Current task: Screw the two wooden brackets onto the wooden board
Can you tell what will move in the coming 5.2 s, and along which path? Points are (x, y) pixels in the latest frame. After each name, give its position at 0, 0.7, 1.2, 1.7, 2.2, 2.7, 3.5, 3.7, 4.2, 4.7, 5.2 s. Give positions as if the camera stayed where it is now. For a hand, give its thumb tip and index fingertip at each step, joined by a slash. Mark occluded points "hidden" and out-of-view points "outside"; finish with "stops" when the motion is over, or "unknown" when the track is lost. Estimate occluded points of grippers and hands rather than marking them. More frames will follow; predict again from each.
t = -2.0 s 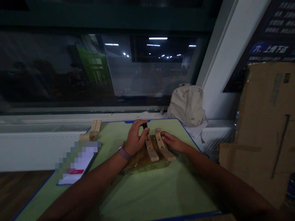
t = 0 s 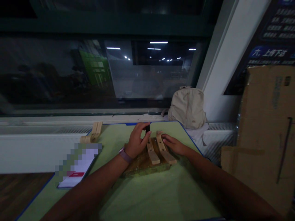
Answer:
left hand: (149, 132)/(150, 123) (149, 132)/(149, 123) (146, 130)/(147, 121) (149, 131)/(148, 125) (144, 131)/(146, 122) (147, 131)/(148, 122) (146, 131)/(147, 121) (150, 132)/(149, 124) (147, 131)/(148, 121) (147, 130)/(146, 118) (150, 132)/(150, 124)

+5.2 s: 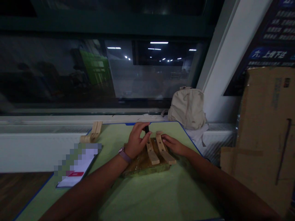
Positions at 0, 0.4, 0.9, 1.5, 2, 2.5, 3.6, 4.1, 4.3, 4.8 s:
left hand: (150, 132)/(150, 123) (145, 131)/(148, 121) (148, 132)/(148, 120) (149, 131)/(147, 124) (143, 131)/(144, 122) (148, 130)/(149, 123) (144, 130)/(147, 123) (146, 130)/(147, 122) (146, 130)/(148, 122) (148, 131)/(148, 121)

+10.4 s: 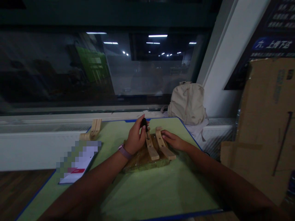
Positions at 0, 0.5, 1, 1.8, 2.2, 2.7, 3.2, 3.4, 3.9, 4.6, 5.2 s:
left hand: (145, 127)/(146, 116) (148, 127)/(148, 118) (149, 128)/(149, 120) (148, 127)/(148, 119) (148, 128)/(148, 120) (147, 127)/(148, 118) (149, 128)/(149, 118) (145, 127)/(145, 116) (148, 127)/(149, 121) stops

